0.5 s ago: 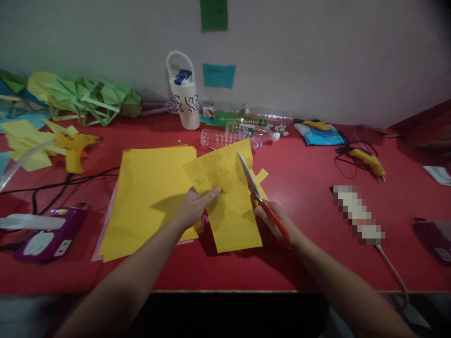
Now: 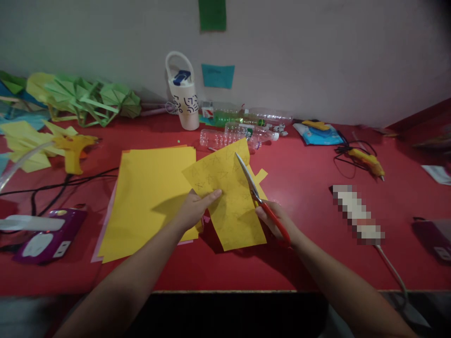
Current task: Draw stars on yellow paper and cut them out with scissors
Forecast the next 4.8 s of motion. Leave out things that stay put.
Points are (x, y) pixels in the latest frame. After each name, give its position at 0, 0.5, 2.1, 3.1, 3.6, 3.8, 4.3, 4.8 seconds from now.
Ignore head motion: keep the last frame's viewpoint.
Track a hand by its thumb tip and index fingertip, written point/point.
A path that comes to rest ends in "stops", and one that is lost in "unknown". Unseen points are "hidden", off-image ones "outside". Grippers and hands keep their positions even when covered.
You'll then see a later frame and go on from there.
red-handled scissors: (259, 200) (263, 200) (262, 196) (281, 181) (275, 186) (268, 187) (261, 195) (249, 193)
yellow paper sheet with drawn stars: (227, 193) hidden (225, 200) (228, 215) (214, 180) (205, 186) (170, 174) (150, 160)
right hand: (249, 207)/(262, 217) (253, 206)/(264, 219) (245, 206)/(260, 213) (262, 192)/(268, 191) (251, 191)/(258, 191) (243, 194)/(249, 196) (246, 208)/(257, 206) (234, 205)/(253, 208)

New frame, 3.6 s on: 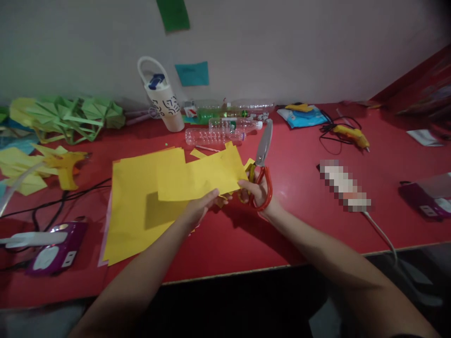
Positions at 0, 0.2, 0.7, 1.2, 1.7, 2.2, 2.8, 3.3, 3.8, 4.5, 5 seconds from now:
red-handled scissors: (259, 172) (254, 174) (248, 183) (234, 182) (224, 182) (228, 188) (226, 187) (226, 186) (227, 184) stops
yellow paper sheet with drawn stars: (201, 176) (194, 182) (159, 176) (135, 165) (139, 172) (151, 177) (150, 176) (149, 176) (157, 177) (160, 176) (165, 179)
left hand: (222, 189)/(230, 193) (219, 184)/(222, 202) (189, 169)/(203, 188) (177, 150)/(192, 164) (179, 159)/(189, 165) (192, 162)/(205, 176) (192, 162)/(210, 176) (190, 160)/(208, 177) (196, 159)/(215, 181) (202, 163)/(216, 182) (205, 164)/(219, 186)
right hand: (237, 180)/(245, 179) (231, 184)/(238, 186) (234, 197)/(246, 194) (220, 195)/(241, 195) (210, 194)/(233, 193) (215, 200)/(232, 202) (214, 198)/(230, 201) (214, 195)/(231, 201) (213, 196)/(232, 201) (215, 193)/(231, 199) (215, 190)/(231, 199)

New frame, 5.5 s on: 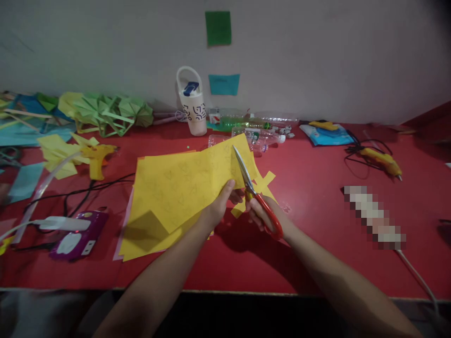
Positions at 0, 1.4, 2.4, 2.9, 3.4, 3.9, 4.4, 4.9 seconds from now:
red-handled scissors: (254, 193) (256, 190) (278, 173) (252, 196) stops
yellow paper sheet with drawn stars: (194, 183) hidden (230, 173) (189, 160) (194, 162) (193, 162) (194, 163) (199, 166)
right hand: (244, 199)/(250, 210) (244, 190)/(250, 205) (260, 180)/(269, 189) (238, 206)/(260, 207) (238, 207)/(257, 211) (238, 203)/(252, 209) stops

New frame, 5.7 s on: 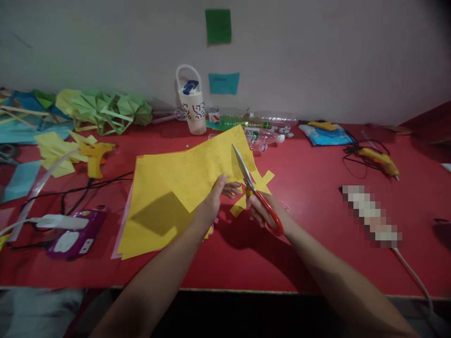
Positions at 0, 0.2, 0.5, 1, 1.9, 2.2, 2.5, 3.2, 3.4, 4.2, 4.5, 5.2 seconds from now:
red-handled scissors: (254, 191) (254, 191) (254, 190) (256, 187) (259, 186) (260, 186) (269, 177) (270, 175) (259, 188) (250, 195) stops
yellow paper sheet with drawn stars: (206, 167) (206, 167) (206, 167) (216, 170) (222, 174) (225, 176) (228, 177) (221, 162) (194, 154) (198, 159) (198, 159) (201, 161)
left hand: (224, 173)/(237, 188) (224, 173)/(238, 189) (224, 173)/(236, 189) (234, 175)/(242, 194) unknown
right hand: (244, 194)/(252, 207) (242, 193)/(253, 208) (241, 195)/(253, 208) (247, 190)/(252, 204) (249, 187)/(252, 201) (248, 185)/(254, 202) (248, 186)/(260, 196) (256, 181)/(265, 194) (244, 197)/(261, 202) (237, 203)/(250, 212) stops

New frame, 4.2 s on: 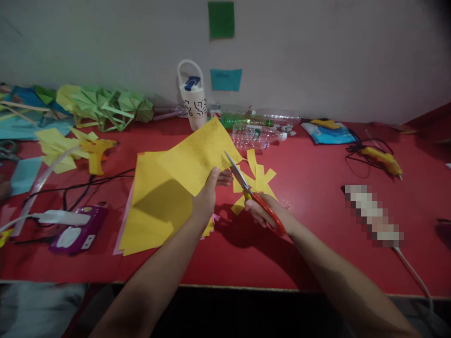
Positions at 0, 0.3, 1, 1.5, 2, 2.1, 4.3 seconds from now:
red-handled scissors: (252, 193) (251, 193) (252, 193) (252, 192) (252, 191) (255, 189) (262, 184)
yellow paper sheet with drawn stars: (199, 156) (199, 156) (203, 158) (206, 159) (208, 159) (213, 163) (226, 169)
left hand: (217, 166)/(227, 176) (217, 166)/(226, 176) (220, 167)/(231, 180) (224, 169)/(234, 181) (225, 171)/(236, 184) (230, 173)/(240, 188) (241, 180)/(245, 197)
right hand: (239, 201)/(252, 210) (238, 198)/(253, 209) (238, 200)/(252, 209) (240, 196)/(254, 207) (241, 195)/(253, 208) (245, 194)/(252, 206) (251, 186)/(256, 202)

